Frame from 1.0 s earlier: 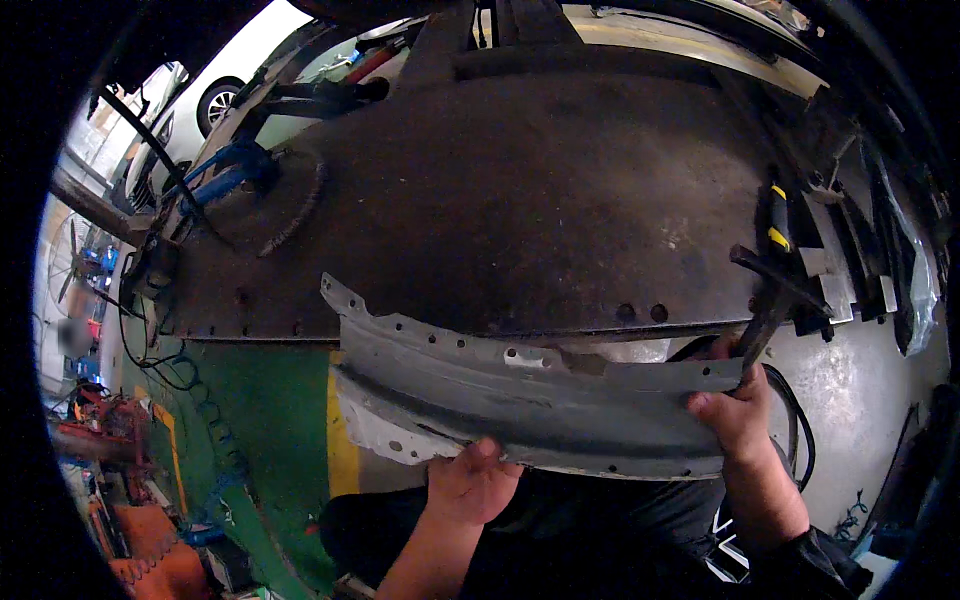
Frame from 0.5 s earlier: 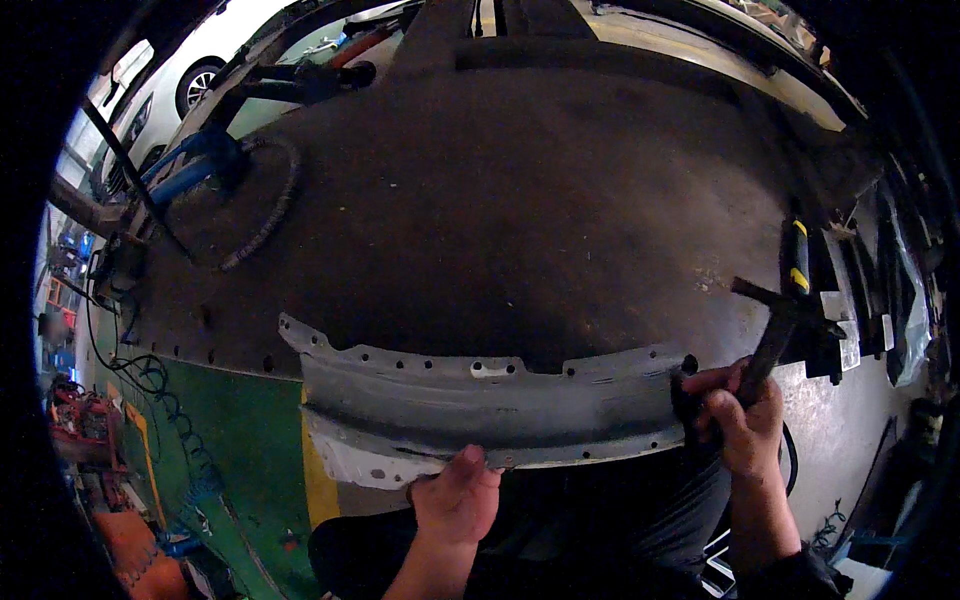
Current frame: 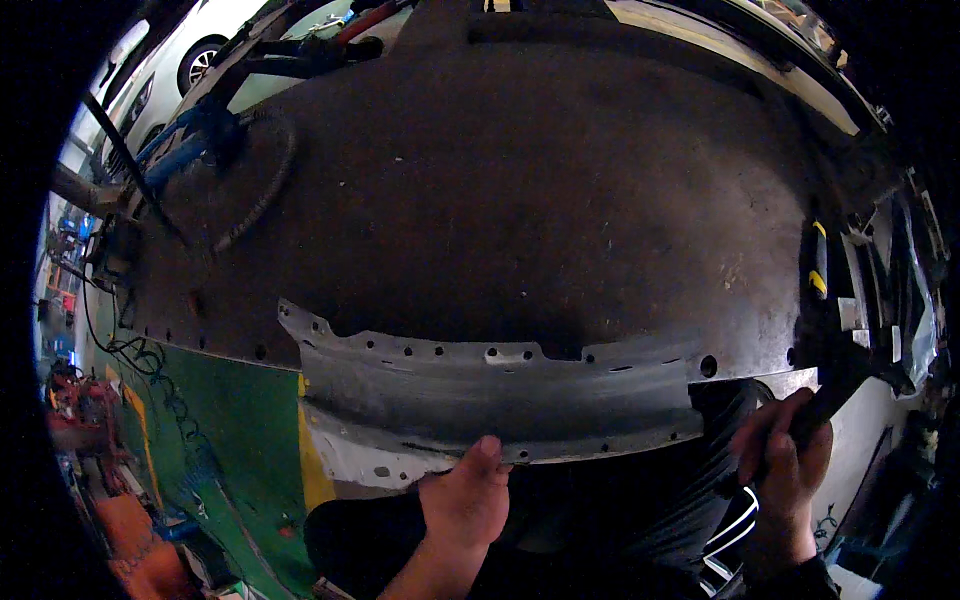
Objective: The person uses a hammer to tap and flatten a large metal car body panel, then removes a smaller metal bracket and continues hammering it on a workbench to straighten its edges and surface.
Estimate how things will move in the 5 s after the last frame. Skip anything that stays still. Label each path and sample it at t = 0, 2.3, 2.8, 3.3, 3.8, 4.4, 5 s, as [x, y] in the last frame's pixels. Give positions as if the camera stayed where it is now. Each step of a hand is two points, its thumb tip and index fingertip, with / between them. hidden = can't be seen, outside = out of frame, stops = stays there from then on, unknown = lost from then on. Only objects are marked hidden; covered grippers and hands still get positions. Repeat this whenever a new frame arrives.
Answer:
gray metal car body panel: [483, 400] [457, 387] stops
dark body hammer: [826, 399] [602, 362] [660, 370] [623, 366] [602, 369] [606, 359] [634, 363]
left hand: [473, 455]/[444, 406] [497, 422]/[506, 411] [501, 420]/[507, 409] [496, 426]/[500, 409] [498, 422]/[508, 413] stops
right hand: [778, 434]/[774, 425] [701, 414]/[643, 356] [729, 415]/[666, 366] [724, 417]/[676, 359] [708, 418]/[646, 365] [694, 423]/[622, 357] [704, 423]/[647, 365]

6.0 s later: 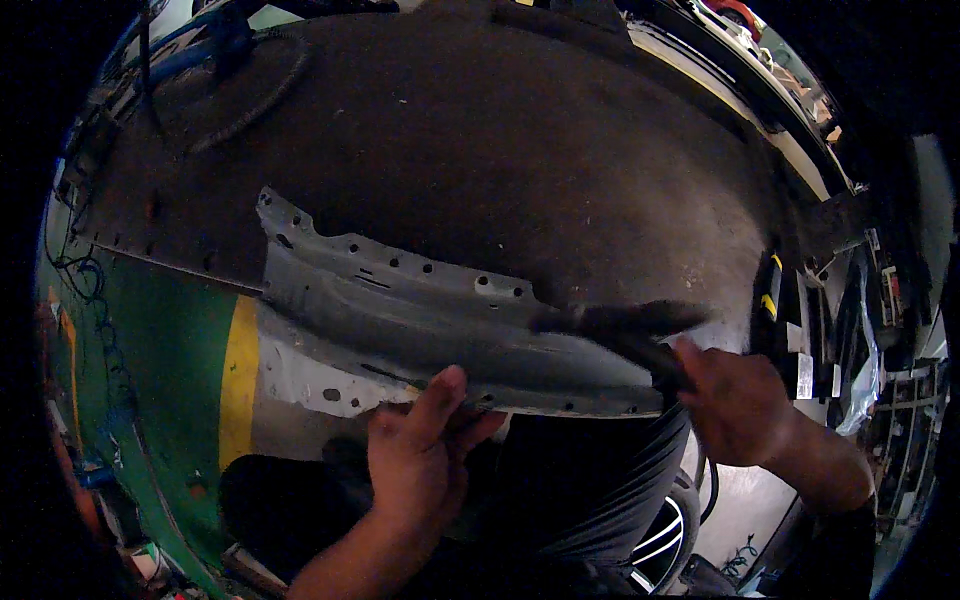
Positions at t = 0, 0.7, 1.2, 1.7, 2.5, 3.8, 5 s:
gray metal car body panel: [425, 322] [433, 328] [423, 339] [437, 392] [449, 561] [731, 439] [753, 460]
dark body hammer: [638, 345] [569, 355] [536, 358] [701, 229] [698, 261] hidden hidden
left hand: [451, 373]/[456, 372] [451, 374]/[456, 375] [451, 378]/[458, 378] [451, 447]/[429, 408] outside/[464, 505] outside/[664, 533] outside/[689, 595]
right hand: [685, 410]/[659, 346] [660, 413]/[624, 351] [645, 407]/[598, 342] [719, 277]/[727, 249] [736, 335]/[740, 307] [614, 548]/[566, 530] [655, 555]/[600, 567]

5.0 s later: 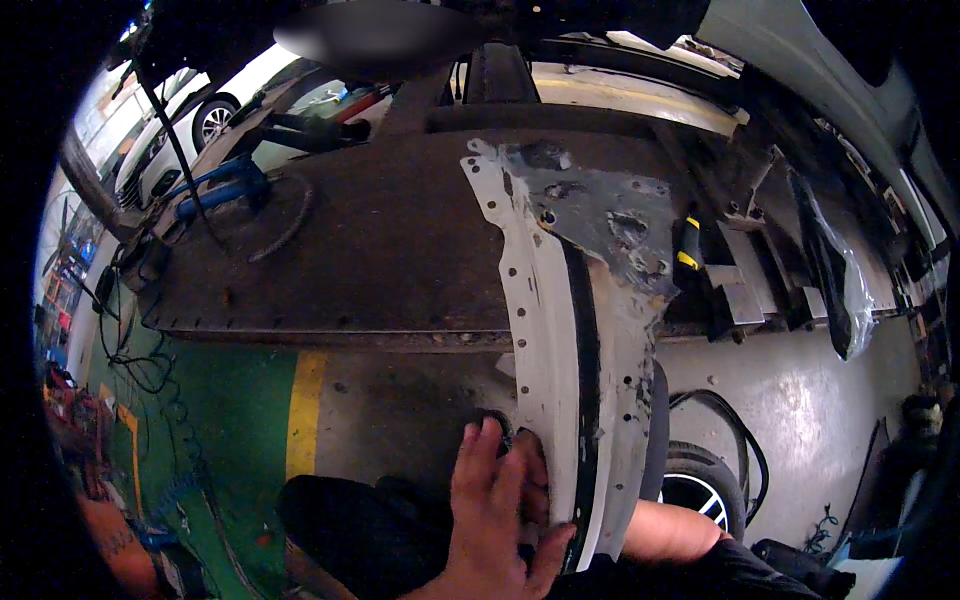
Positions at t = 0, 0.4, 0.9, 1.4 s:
gray metal car body panel: [585, 352] [573, 354] [572, 346] [543, 366]
left hand: [591, 531]/[523, 444] [599, 565]/[579, 490] [603, 569]/[568, 497] [588, 546]/[547, 460]
right hand: [546, 451]/[506, 465] [566, 443]/[527, 469] [556, 443]/[514, 461] [547, 453]/[497, 440]

